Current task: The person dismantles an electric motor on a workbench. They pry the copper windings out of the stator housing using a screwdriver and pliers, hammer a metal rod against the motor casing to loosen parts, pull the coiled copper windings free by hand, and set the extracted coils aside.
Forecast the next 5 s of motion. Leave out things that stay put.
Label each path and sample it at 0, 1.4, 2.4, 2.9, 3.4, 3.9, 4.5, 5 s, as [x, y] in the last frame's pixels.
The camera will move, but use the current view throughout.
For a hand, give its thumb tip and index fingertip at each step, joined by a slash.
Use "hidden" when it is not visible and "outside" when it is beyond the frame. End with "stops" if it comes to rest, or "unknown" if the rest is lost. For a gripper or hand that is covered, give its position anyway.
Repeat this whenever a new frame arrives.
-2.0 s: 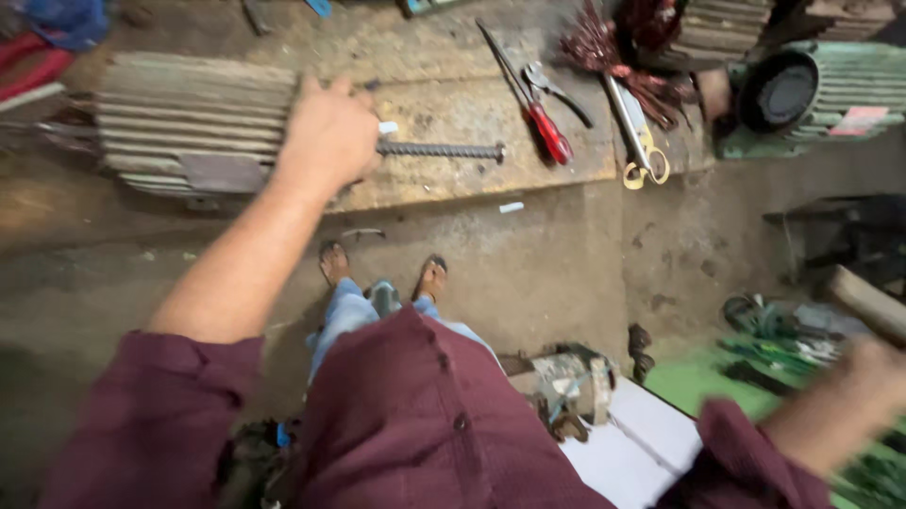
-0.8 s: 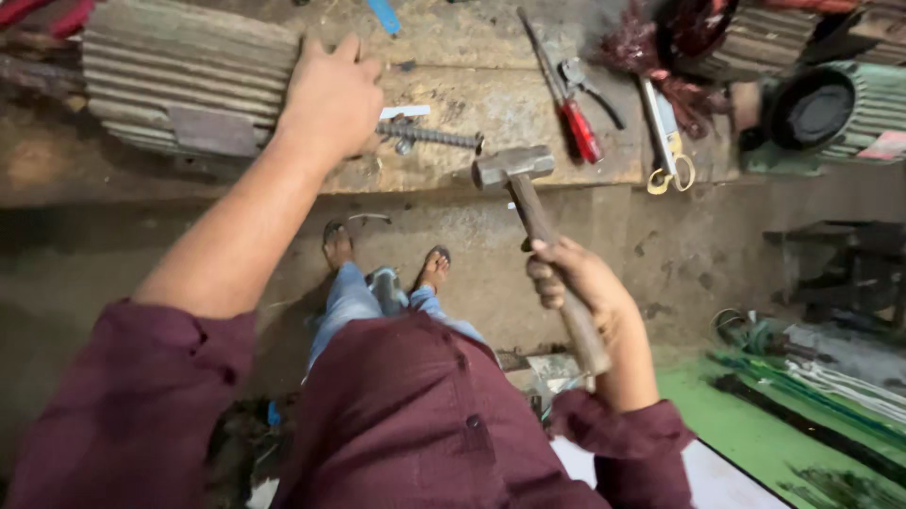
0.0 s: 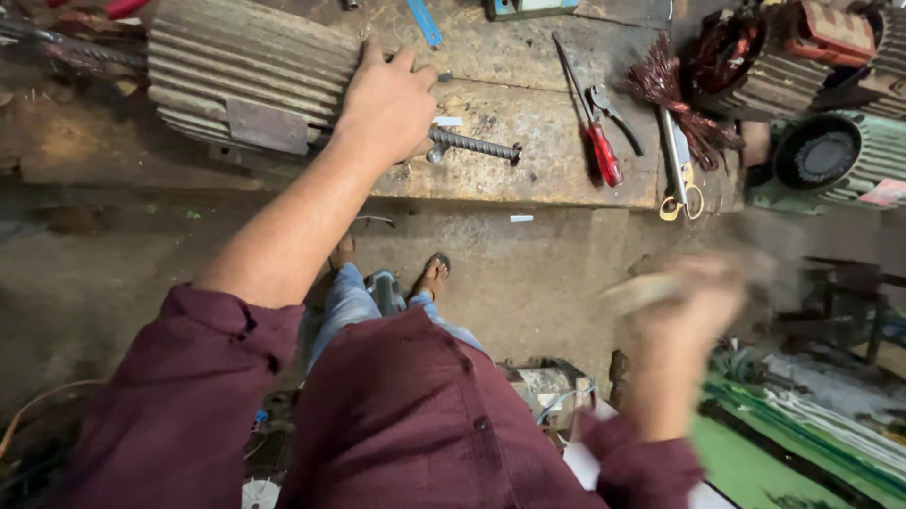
wooden-handled hammer: [679, 280] [538, 237] [609, 284] [634, 271] [722, 281] [528, 230] [533, 144] [479, 150]
forked steel rebar rod: [446, 139] [440, 134] [435, 135] [441, 138] [435, 139] [435, 136] [462, 138] [482, 140]
left hand: [419, 148]/[408, 110] [418, 107]/[416, 101] [404, 114]/[398, 109] [409, 120]/[403, 114] [405, 119]/[401, 113] [403, 114]/[402, 104] [443, 133]/[439, 131] [307, 69]/[312, 34]
right hand: [716, 252]/[695, 253] [535, 264]/[534, 258] [614, 302]/[608, 300] [660, 245]/[657, 243] [713, 284]/[703, 284] [527, 260]/[526, 252] [536, 188]/[563, 169] [513, 138]/[527, 115]

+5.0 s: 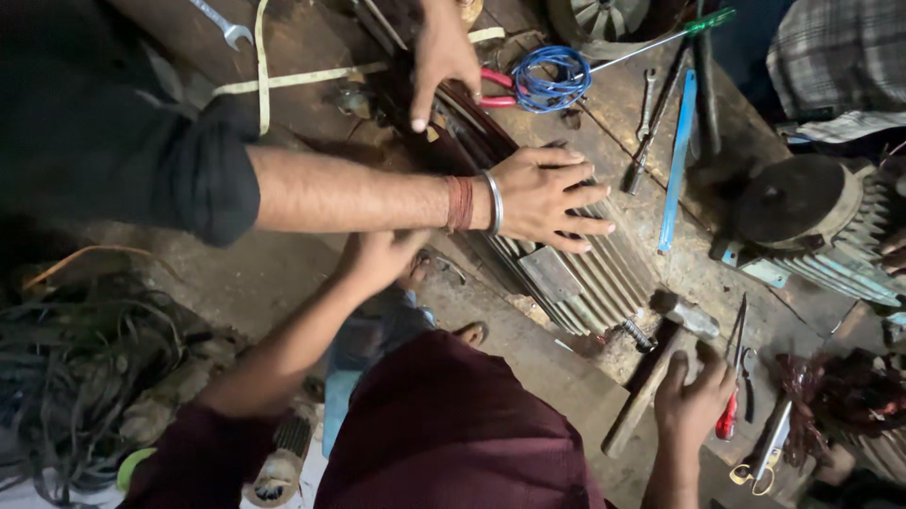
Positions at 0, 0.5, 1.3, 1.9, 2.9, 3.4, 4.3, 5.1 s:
ribbed grey motor stator housing: [569, 254] [573, 251] [565, 237] [559, 233] [623, 373] [605, 364] [587, 305] [606, 319]
forked steel rebar rod: [637, 335] [638, 337] [639, 340] [655, 385] [673, 284] [693, 302] [737, 390] [737, 390]
left hand: [567, 221]/[593, 204] [482, 175]/[465, 150] [501, 130]/[477, 143] [546, 121]/[491, 128] [649, 277]/[601, 252] [665, 287]/[605, 253] [590, 360]/[622, 304] [627, 393]/[655, 351]
right hand: [668, 357]/[690, 348] [607, 314]/[641, 284] [683, 397]/[701, 391] [701, 474]/[709, 476] [720, 394]/[739, 408] [724, 382]/[749, 385] [661, 320]/[675, 265] [671, 338]/[658, 277]

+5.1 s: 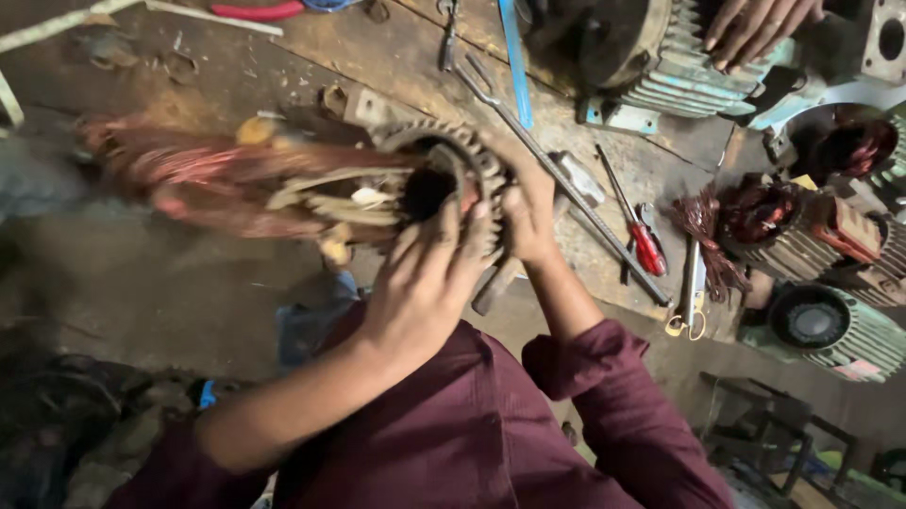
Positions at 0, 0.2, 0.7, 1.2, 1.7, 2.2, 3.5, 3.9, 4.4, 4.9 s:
ribbed grey motor stator housing: [436, 191] [495, 187] [484, 187] [476, 205] [489, 209] [485, 201] stops
copper winding coil: hidden hidden hidden hidden hidden [305, 122] [317, 103] [325, 134] [334, 150] [243, 86]
left hand: [484, 260]/[483, 203] [535, 242]/[550, 196] [523, 292]/[522, 262] [420, 159]/[421, 105] [461, 184]/[470, 132] [394, 198]/[422, 152] [404, 150]/[413, 116] [263, 78]/[319, 127] [282, 126]/[353, 108] [146, 29]/[193, 48]
right hand: [515, 192]/[494, 140] [570, 167]/[544, 125] [572, 166]/[544, 125] [659, 274]/[618, 222] [624, 350]/[587, 291] [616, 369]/[572, 308] [661, 341]/[599, 293] [667, 341]/[600, 292] [660, 344]/[603, 286] [682, 383]/[642, 225]

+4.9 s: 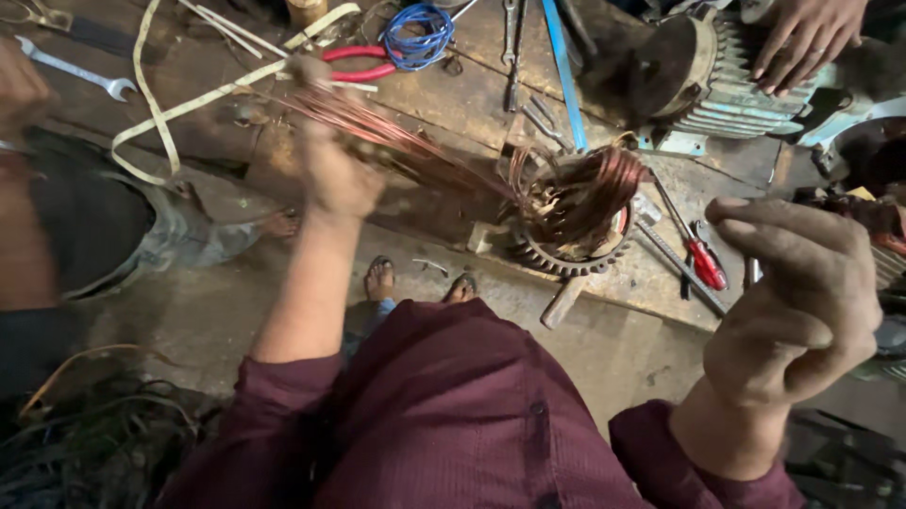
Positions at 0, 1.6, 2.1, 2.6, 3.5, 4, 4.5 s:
copper winding coil: hidden hidden [525, 182] [525, 182] [576, 191] [584, 191] [598, 185]
right hand: [812, 330]/[745, 222] [719, 382]/[686, 337] [701, 367]/[669, 330] [678, 303]/[664, 286] [594, 282]/[621, 248] [585, 267]/[613, 240] [574, 250]/[591, 228]

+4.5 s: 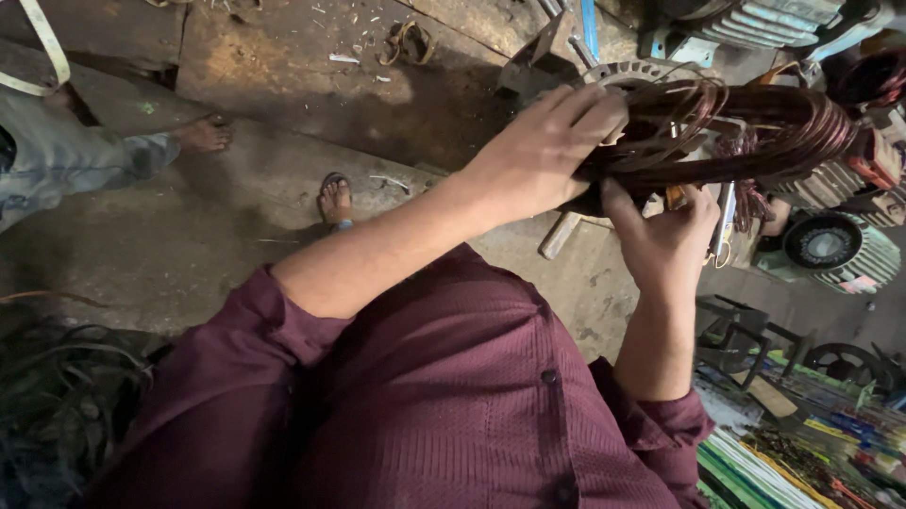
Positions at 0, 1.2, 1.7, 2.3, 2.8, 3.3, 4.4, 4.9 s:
copper winding coil: [672, 116] [688, 129] [633, 100] outside outside [329, 84] [259, 127] [214, 102]
left hand: [583, 188]/[624, 111] [661, 198]/[692, 124] [602, 117]/[562, 171] unknown
right hand: [610, 184]/[633, 160] [712, 206]/[723, 145] [773, 176]/[736, 180] [688, 151]/[683, 148] [663, 233]/[791, 203] [400, 100]/[326, 46] [357, 152]/[342, 103] [343, 204]/[347, 170]

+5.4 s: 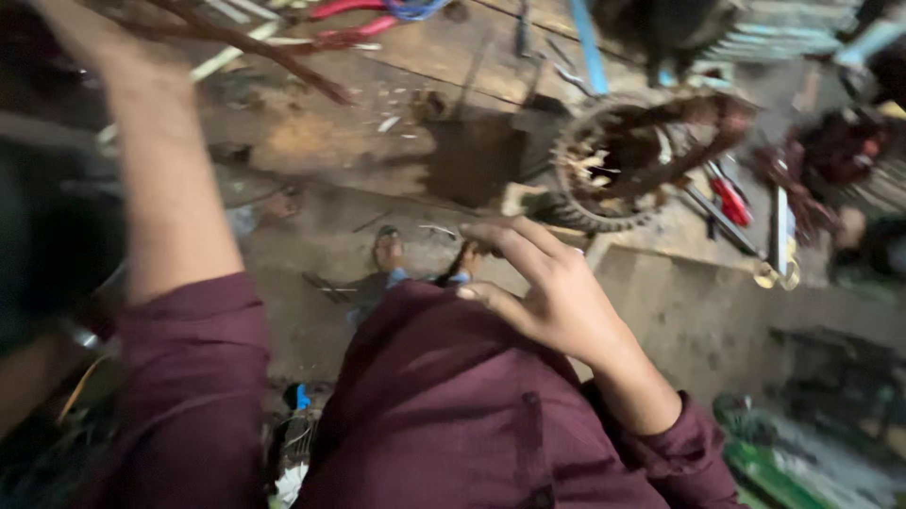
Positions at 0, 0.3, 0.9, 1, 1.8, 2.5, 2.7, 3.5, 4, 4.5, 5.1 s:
copper winding coil: [234, 40] [282, 45] [282, 45] [282, 45] hidden hidden hidden hidden hidden hidden hidden
copper winding coil: [687, 127] [687, 127] [657, 140] [657, 140] [648, 143] [763, 133] [784, 116] [821, 79] outside [739, 79] outside
left hand: outside [430, 102]/[418, 97] [590, 216]/[598, 187] [587, 219]/[598, 188] [602, 212]/[619, 187] [637, 229]/[670, 163] [630, 211]/[665, 151] [673, 89]/[631, 185] [602, 62]/[573, 172] [608, 111]/[584, 190] [269, 45]/[326, 202]
right hand: [471, 295]/[476, 236] [635, 255]/[643, 248] [666, 233]/[670, 216] [657, 234]/[667, 207] [612, 216]/[616, 192] [645, 211]/[665, 184] [679, 175]/[671, 175] [836, 197]/[752, 224] [719, 252]/[761, 223] [558, 200]/[555, 205] [608, 230]/[646, 106]

